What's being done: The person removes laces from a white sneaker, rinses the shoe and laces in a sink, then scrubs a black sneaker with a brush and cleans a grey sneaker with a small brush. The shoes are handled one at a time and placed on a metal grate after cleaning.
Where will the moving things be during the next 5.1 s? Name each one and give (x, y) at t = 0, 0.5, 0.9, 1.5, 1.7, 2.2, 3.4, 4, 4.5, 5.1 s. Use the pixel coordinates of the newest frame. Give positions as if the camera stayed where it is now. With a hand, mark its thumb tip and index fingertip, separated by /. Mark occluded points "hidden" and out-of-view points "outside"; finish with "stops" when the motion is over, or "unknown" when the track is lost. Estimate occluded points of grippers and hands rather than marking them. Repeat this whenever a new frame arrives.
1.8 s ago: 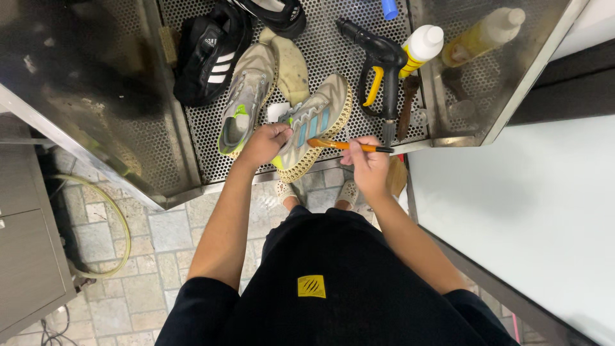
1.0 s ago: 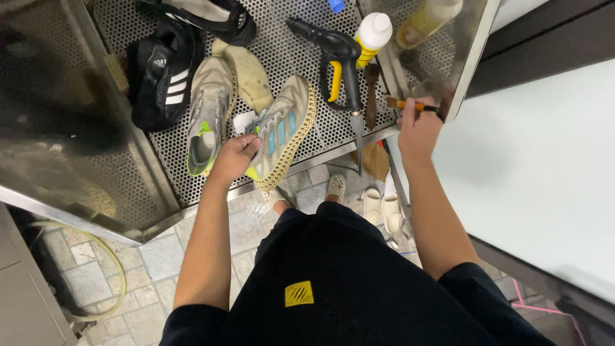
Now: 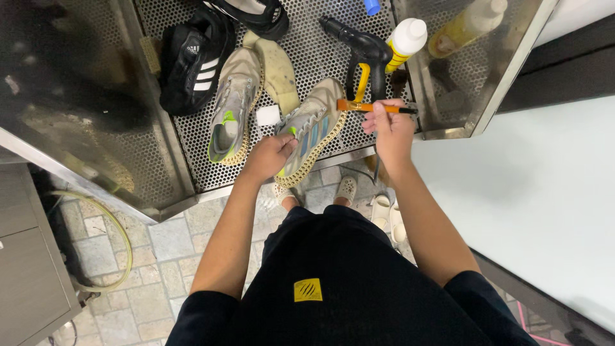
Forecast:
small orange-handled brush: (376, 108) (369, 108) (368, 105) (435, 109) (447, 120) (441, 117) (366, 143) (375, 136) (431, 118) (382, 141)
left hand: (296, 144)/(294, 144) (308, 148)/(302, 150) (300, 154)/(296, 150) (302, 156)/(298, 156) (303, 151)/(295, 150) (307, 147)/(296, 142) (302, 151)/(293, 149) (304, 151)/(296, 148) (307, 146)/(298, 144) (304, 143)/(294, 142)
right hand: (376, 106)/(373, 106) (372, 103)/(370, 106) (373, 100)/(371, 103) (436, 108)/(434, 108) (448, 114)/(447, 117) (438, 114)/(438, 116) (364, 143)/(366, 136) (380, 134)/(381, 129) (428, 115)/(428, 117) (386, 138)/(382, 138)

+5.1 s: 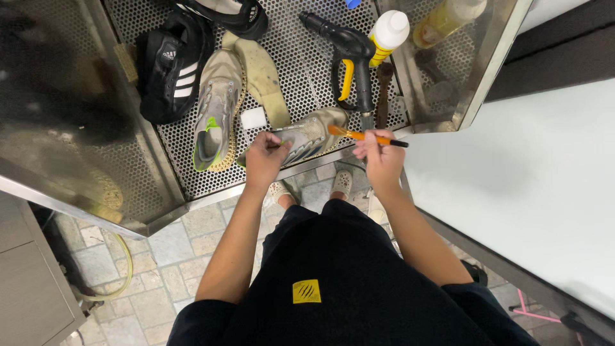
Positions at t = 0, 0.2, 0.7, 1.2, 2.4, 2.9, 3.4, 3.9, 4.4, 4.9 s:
grey sneaker with blue stripes: (300, 139) (299, 139) (301, 137) (290, 131) (292, 135) stops
small orange-handled brush: (367, 137) (372, 129) (401, 119) (415, 107) (370, 124) (395, 114) (419, 108) (400, 123) (382, 123) (413, 124)
left hand: (289, 143)/(278, 143) (290, 145)/(278, 144) (289, 148)/(281, 142) (281, 154)/(270, 155) (279, 151)/(268, 158) (281, 155)/(271, 163) (287, 164)/(278, 171) stops
right hand: (371, 134)/(367, 134) (373, 128)/(371, 127) (406, 117)/(402, 117) (409, 105)/(411, 108) (372, 123)/(369, 120) (404, 112)/(397, 114) (417, 104)/(418, 108) (403, 121)/(399, 121) (386, 120)/(381, 122) (418, 122)/(413, 123)

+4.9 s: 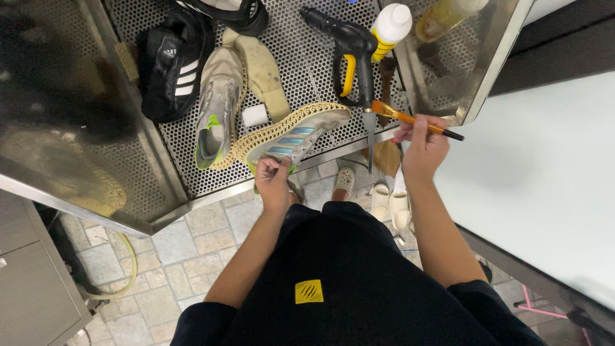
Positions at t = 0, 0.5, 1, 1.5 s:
small orange-handled brush: (417, 121) (417, 106) (359, 143) (352, 141)
right hand: (422, 118)/(417, 119) (414, 102)/(419, 104) (368, 139)/(360, 142) (356, 138)/(353, 139)

